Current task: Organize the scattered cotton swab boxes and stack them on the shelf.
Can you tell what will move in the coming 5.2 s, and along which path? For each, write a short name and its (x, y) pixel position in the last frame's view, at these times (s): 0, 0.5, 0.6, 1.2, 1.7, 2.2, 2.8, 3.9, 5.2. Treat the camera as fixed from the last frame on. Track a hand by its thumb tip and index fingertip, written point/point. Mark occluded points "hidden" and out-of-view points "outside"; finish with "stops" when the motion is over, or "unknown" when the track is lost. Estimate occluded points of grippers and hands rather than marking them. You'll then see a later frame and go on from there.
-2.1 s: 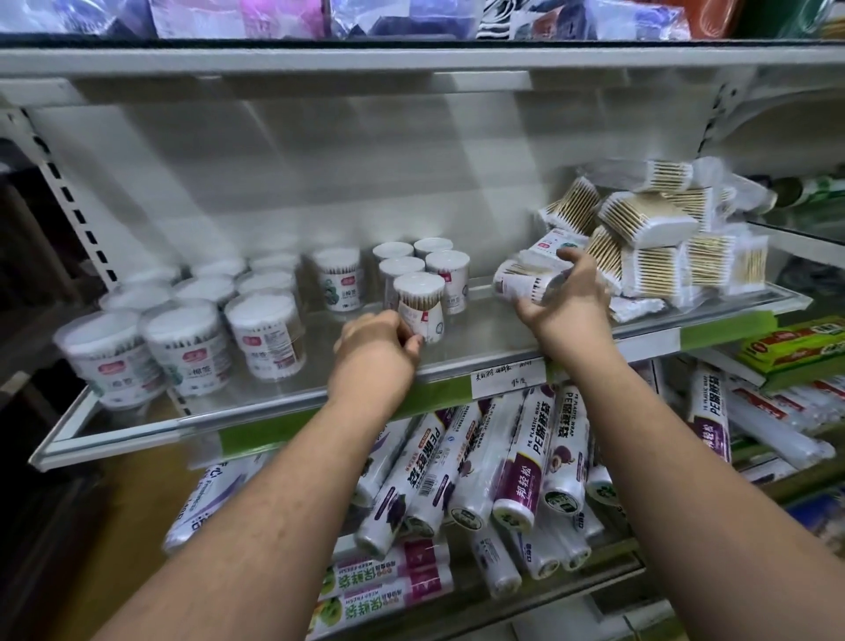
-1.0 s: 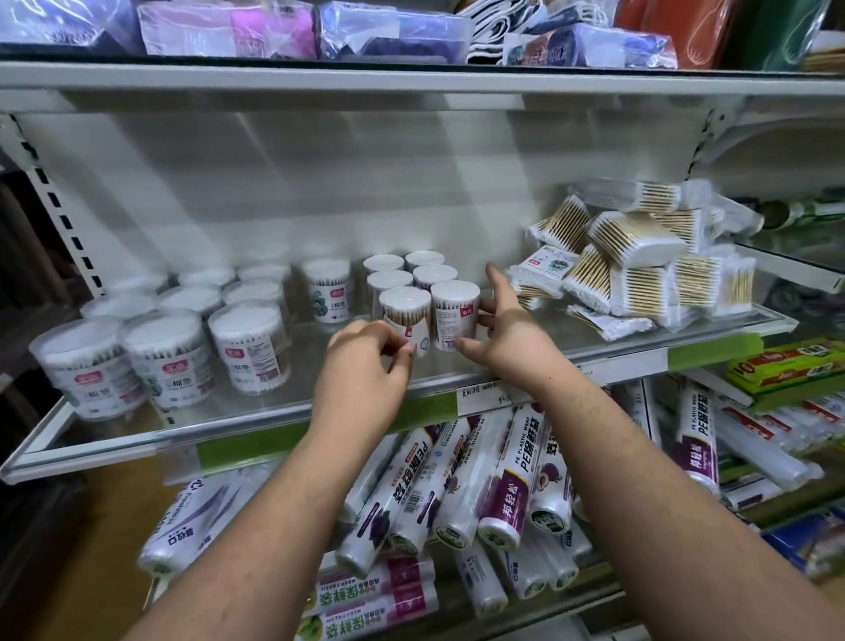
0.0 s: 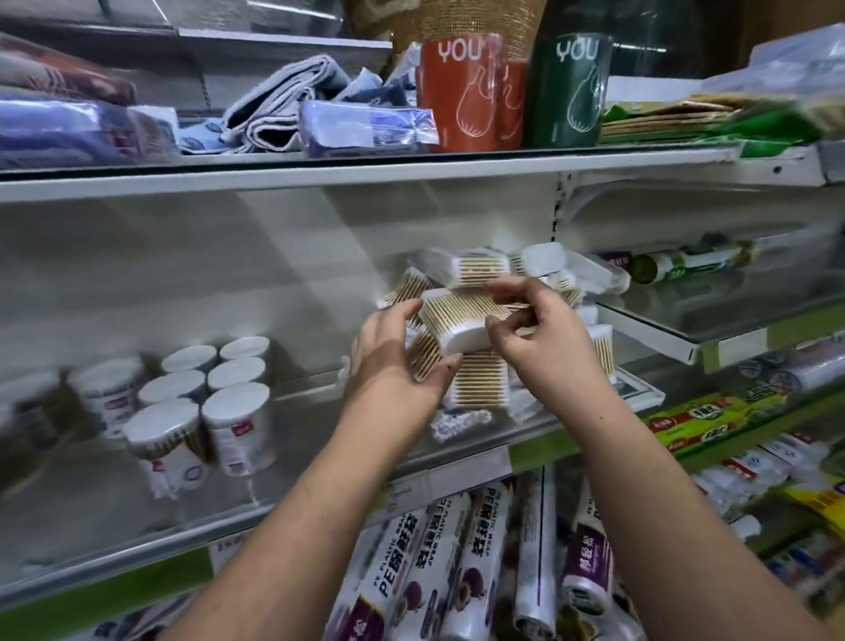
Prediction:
rectangular cotton swab box: (462, 320) (462, 317) (455, 316) (346, 315) (304, 316) (237, 323) (195, 303) (212, 310) (250, 305)
rectangular cotton swab box: (466, 267) (466, 267) (466, 267) (458, 303) (419, 283) (353, 283) (310, 291) (293, 354) (296, 349)
left hand: (459, 355)/(425, 296) (456, 331)/(436, 287) (451, 325)/(436, 281) (336, 323)/(314, 288) (288, 320)/(282, 297) (225, 319)/(171, 270) (159, 297)/(125, 271) (186, 304)/(159, 282) (225, 294)/(201, 267)
right hand: (489, 320)/(482, 289) (499, 317)/(504, 281) (502, 314)/(505, 280) (469, 329)/(473, 284) (455, 294)/(446, 271) (366, 299)/(394, 218) (316, 272)/(332, 243) (318, 343)/(280, 296) (325, 309)/(309, 283)

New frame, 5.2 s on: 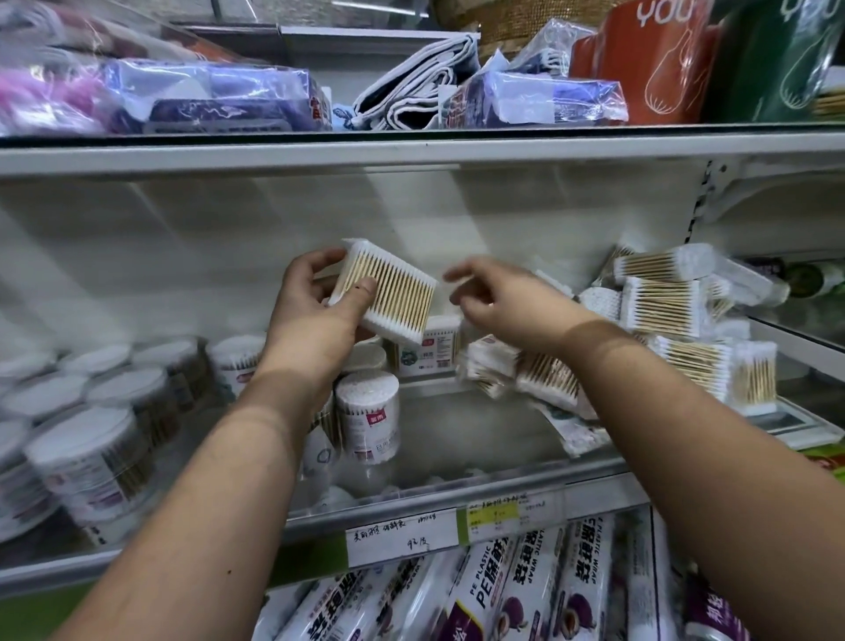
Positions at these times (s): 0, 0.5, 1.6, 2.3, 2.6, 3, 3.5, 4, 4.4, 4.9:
rectangular cotton swab box: (385, 291) (429, 283) (433, 297) (453, 312) (451, 362) (454, 360) (463, 346) stops
small cotton swab bag: (491, 359) (491, 359) hidden (490, 335) (493, 326) (496, 326) (527, 308) (537, 315) (537, 324) (417, 281)
left hand: (366, 278)/(345, 249) (361, 252)/(380, 273) (412, 275)/(405, 245) (423, 294)/(426, 280) (440, 353)/(452, 333) (437, 345)/(444, 318) (514, 356)/(506, 290) (533, 339)/(524, 296) (536, 352)/(544, 295) (395, 298)/(419, 251)
right hand: (457, 301)/(438, 272) (440, 291)/(448, 289) (455, 368)/(465, 319) (500, 339)/(490, 296) (495, 336)/(489, 295) (494, 342)/(487, 291) (517, 321)/(520, 234) (579, 255)/(562, 235) (591, 252)/(562, 249) (531, 308)/(524, 310)

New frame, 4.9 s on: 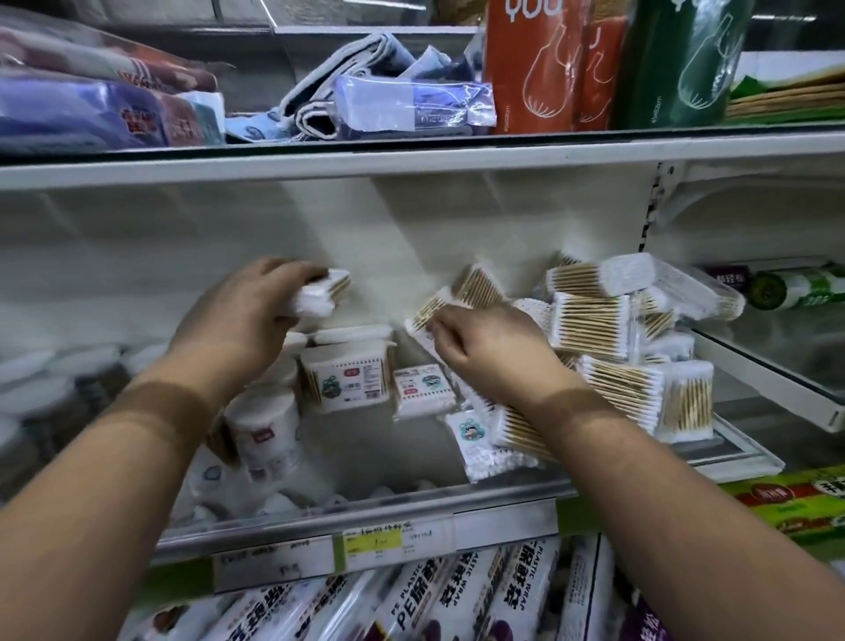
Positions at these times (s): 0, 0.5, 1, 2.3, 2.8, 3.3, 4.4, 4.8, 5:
rectangular cotton swab box: hidden hidden hidden hidden (444, 329) (432, 305) (370, 320) (370, 404) (362, 406)
small cotton swab bag: (318, 293) (297, 339) (297, 289) hidden (271, 361) stops
small cotton swab bag: (433, 321) (384, 314) (277, 239) hidden (262, 309) stops
left hand: (298, 311)/(322, 262) (312, 374)/(288, 289) (308, 303)/(284, 244) (295, 309)/(303, 262) (362, 331)/(383, 291) (402, 319)/(381, 298) (343, 318)/(322, 328) (350, 350)/(333, 387) (352, 371)/(342, 393)
right hand: (437, 322)/(436, 324) (373, 226)/(364, 238) (334, 181)/(306, 205) (338, 333)/(330, 295) (449, 323)/(430, 280) (455, 299)/(450, 273) (379, 333)/(400, 307) (367, 384)/(354, 345) (369, 377)/(359, 338)

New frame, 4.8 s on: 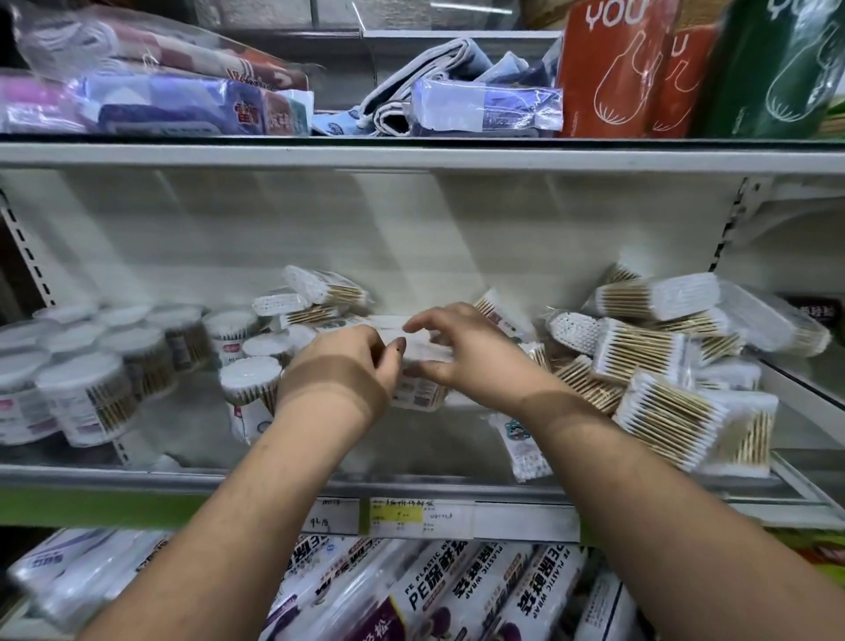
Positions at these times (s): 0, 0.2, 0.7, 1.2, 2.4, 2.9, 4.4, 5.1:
rectangular cotton swab box: (504, 317) (504, 317) (476, 335) (486, 324) (493, 282) (443, 318) (382, 393) (382, 393)
small cotton swab bag: (461, 387) (461, 387) (461, 387) (480, 379) (490, 384) (490, 384) hidden hidden
zip bag of cotton swabs: (519, 375) (519, 375) (519, 375) (519, 375) (519, 375) (519, 375) (512, 373) (516, 352)
left hand: (398, 333)/(379, 366) (398, 353)/(386, 373) (417, 371)/(412, 376) (459, 395)/(478, 388) (463, 338)/(483, 328) (413, 306)/(404, 289) (492, 380)/(497, 345) (474, 341)/(493, 326)
right hand: (411, 368)/(403, 330) (413, 361)/(408, 325) (474, 340)/(466, 320) (507, 368)/(507, 300) (489, 295)/(502, 289) (485, 312)/(474, 311) (528, 401)/(492, 352) (498, 329)/(489, 285)

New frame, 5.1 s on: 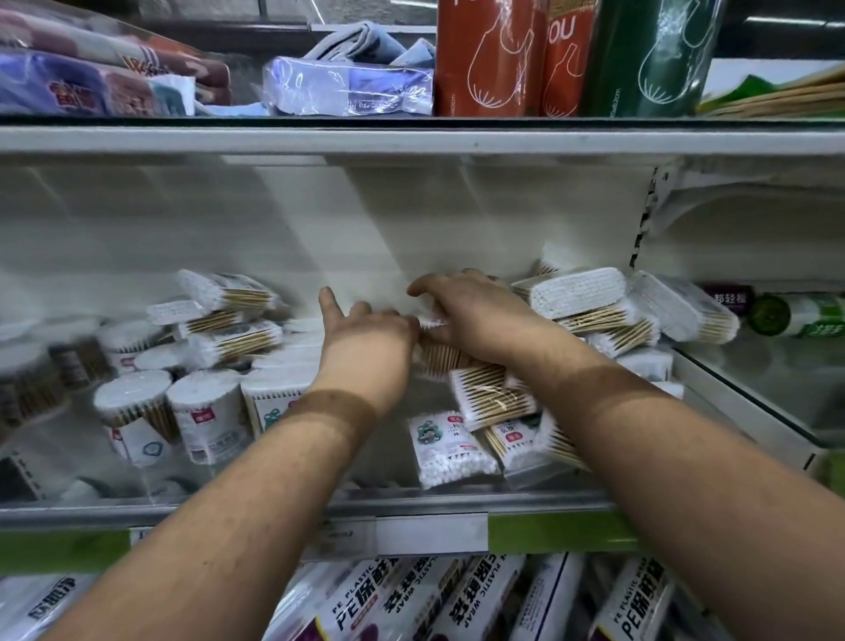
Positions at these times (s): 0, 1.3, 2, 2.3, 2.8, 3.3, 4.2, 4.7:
small cotton swab bag: (235, 344) (235, 344) (235, 344) (235, 344) (235, 344) (232, 334) (228, 316) (229, 298)
small cotton swab bag: (228, 292) (228, 292) (228, 292) (228, 292) (228, 292) (227, 288) (224, 280) (219, 253)
small cotton swab bag: hidden (365, 314) (413, 336) (379, 318) (310, 289) (136, 265) (54, 291) (33, 261)
zip bag of cotton swabs: (440, 352) (397, 316) (441, 340) (413, 307) (365, 284) (105, 256) (70, 265) (66, 242)
flat cotton swab bag with green logo: (449, 448) (449, 448) (434, 442) (445, 400) (423, 337) (178, 323) (99, 320) (98, 298)
left hand: (388, 342)/(412, 325) (399, 314)/(371, 295) (442, 343)/(407, 311) (408, 321)/(371, 302) (350, 293)/(354, 287) (91, 260)/(142, 264) (76, 257)/(98, 264) (59, 235)/(89, 232)
right hand: (415, 328)/(408, 282) (441, 338)/(428, 333) (424, 455)/(425, 442) (431, 375)/(415, 375) (452, 301)/(435, 290) (242, 275)/(225, 253) (172, 341)/(207, 253) (166, 312)/(190, 231)

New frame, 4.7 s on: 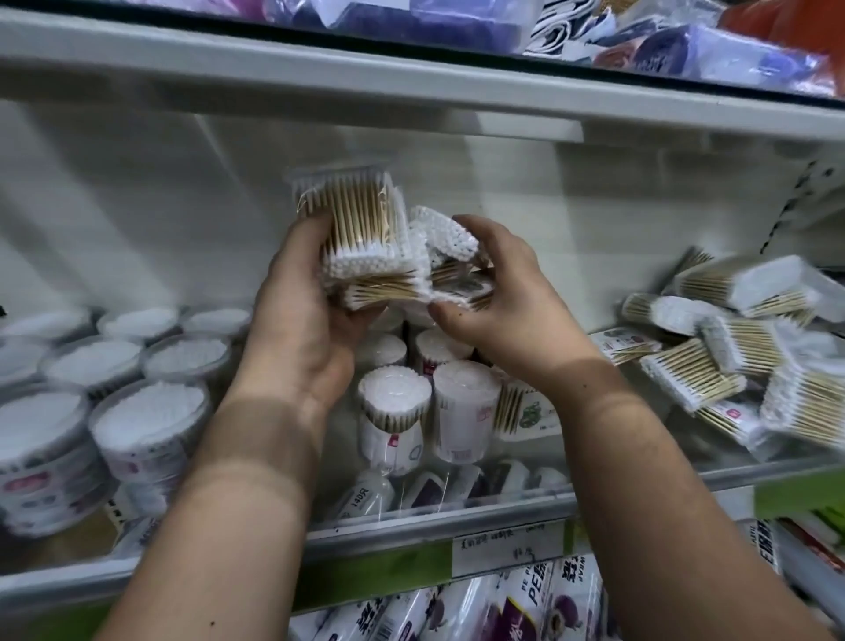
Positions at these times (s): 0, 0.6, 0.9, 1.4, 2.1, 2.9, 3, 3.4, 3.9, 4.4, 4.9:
small cotton swab bag: (462, 286) (694, 312) outside outside outside hidden hidden hidden hidden hidden hidden
small cotton swab bag: (444, 235) (694, 251) outside outside outside hidden hidden hidden hidden hidden hidden
small cotton swab bag: (415, 248) (663, 264) outside outside hidden hidden hidden hidden hidden hidden hidden
zip bag of cotton swabs: (350, 222) (588, 228) outside outside outside outside outside outside outside outside outside
flat cotton swab bag with green logo: (385, 289) (633, 313) outside outside outside outside outside outside outside outside hidden
left hand: (334, 212)/(374, 210) (595, 225)/(615, 220) outside outside outside outside outside outside outside outside (756, 345)/(754, 316)
right hand: (431, 303)/(454, 211) (671, 327)/(705, 221) outside outside outside outside outside outside outside outside (791, 295)/(756, 255)

